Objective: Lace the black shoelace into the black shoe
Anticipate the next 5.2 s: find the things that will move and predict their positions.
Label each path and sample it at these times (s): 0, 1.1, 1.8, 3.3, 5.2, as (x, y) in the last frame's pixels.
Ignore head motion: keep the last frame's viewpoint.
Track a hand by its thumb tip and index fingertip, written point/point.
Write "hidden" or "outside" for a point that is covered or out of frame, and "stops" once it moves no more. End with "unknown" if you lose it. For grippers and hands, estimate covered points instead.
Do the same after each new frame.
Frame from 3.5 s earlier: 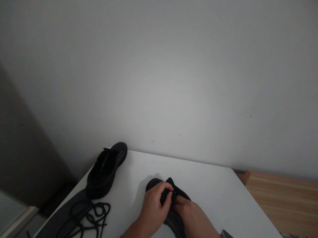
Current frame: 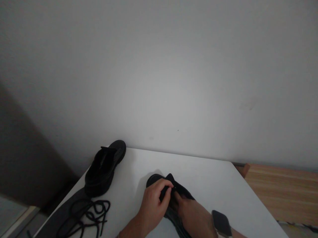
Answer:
black shoe: (173, 204) (178, 211) (164, 206) (159, 201) (161, 202)
black shoelace: (97, 213) (97, 213) (97, 213) (97, 213) (154, 204)
left hand: (168, 188)/(174, 189) (168, 189)/(175, 188) (159, 214)/(159, 188) (154, 201)/(160, 192) (149, 205)/(153, 206)
right hand: (180, 203)/(169, 197) (193, 200)/(189, 192) (173, 204)/(172, 191) (168, 205)/(165, 191) (166, 221)/(155, 230)

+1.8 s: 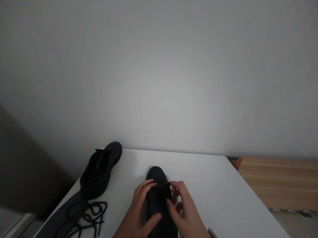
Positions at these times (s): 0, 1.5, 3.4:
black shoe: (160, 202) (156, 198) (155, 197)
black shoelace: (94, 214) (94, 214) (147, 200)
left hand: (156, 210)/(155, 185) (150, 198)/(156, 189) (143, 200)/(147, 202)
right hand: (169, 199)/(167, 187) (164, 201)/(160, 188) (159, 214)/(150, 224)

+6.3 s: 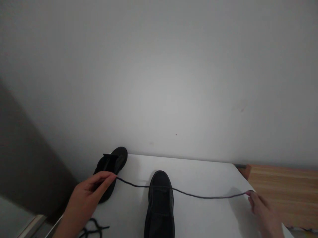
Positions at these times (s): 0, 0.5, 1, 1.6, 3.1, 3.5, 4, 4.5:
black shoe: (160, 205) (160, 205) (162, 198) (161, 197) (166, 199) (163, 198) (161, 201) (159, 200)
black shoelace: (183, 193) (214, 197) (198, 191) (182, 188) (202, 195) (203, 195) (199, 197) (197, 197)
left hand: (115, 176)/(114, 178) (177, 182)/(183, 189) (160, 179)/(161, 185) (156, 181)/(157, 188) (161, 191)/(168, 195) (156, 184)/(160, 189) (156, 190)/(155, 182) (148, 192)/(150, 187)
right hand: (248, 192)/(248, 195) (178, 193)/(171, 172) (243, 169)/(242, 172) (186, 182)/(186, 186) (171, 199)/(175, 198) (173, 194)/(172, 189) (163, 181)/(162, 183) (162, 186)/(161, 188)

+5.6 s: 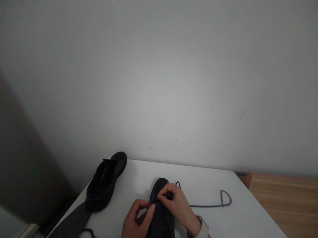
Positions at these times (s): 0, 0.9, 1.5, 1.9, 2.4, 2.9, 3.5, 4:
black shoelace: (199, 206) (199, 206) (176, 204) (162, 200) (161, 200) (157, 212) (179, 202) (183, 204)
left hand: (155, 204)/(152, 211) (152, 194)/(150, 200) (95, 183)/(92, 183) (76, 178)/(70, 184) (58, 170)/(57, 170) (58, 148)/(54, 140) (165, 132)/(164, 129) (178, 135)/(174, 129)
right hand: (160, 197)/(158, 198) (158, 195)/(157, 195) (209, 186)/(207, 187) (223, 201)/(217, 198) (226, 178)/(226, 178) (247, 156)/(244, 153) (186, 141)/(187, 142) (199, 124)/(201, 124)

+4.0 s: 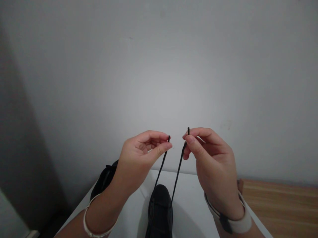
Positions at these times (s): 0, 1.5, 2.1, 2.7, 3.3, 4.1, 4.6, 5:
black shoelace: (174, 188) (170, 178) (169, 182) (160, 195) (161, 197) (161, 201) stops
left hand: (172, 144)/(169, 139) (175, 139)/(178, 140) (181, 145)/(181, 149) (116, 143)/(112, 144) (117, 166)/(118, 164) (131, 186)/(132, 187) (143, 197)/(142, 204) (149, 204)/(150, 209)
right hand: (185, 137)/(186, 137) (175, 142)/(176, 141) (173, 147)/(181, 147) (226, 159)/(224, 163) (215, 181)/(215, 185) (196, 215)/(202, 219) (186, 214)/(189, 217) (180, 214)/(183, 216)

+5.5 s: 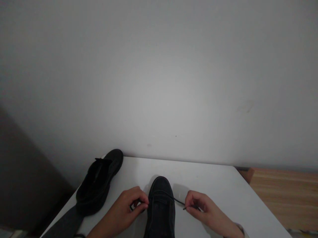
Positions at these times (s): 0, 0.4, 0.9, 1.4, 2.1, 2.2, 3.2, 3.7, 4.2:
left hand: (147, 204)/(147, 208) (148, 203)/(148, 207) (148, 203)/(147, 208) (147, 204)/(146, 209) (149, 200)/(148, 211) stops
right hand: (185, 206)/(189, 210) (179, 205)/(182, 209) (177, 211)/(179, 213) (177, 212)/(177, 216) (176, 213)/(177, 216) (175, 213)/(177, 216) (173, 210)/(177, 216) stops

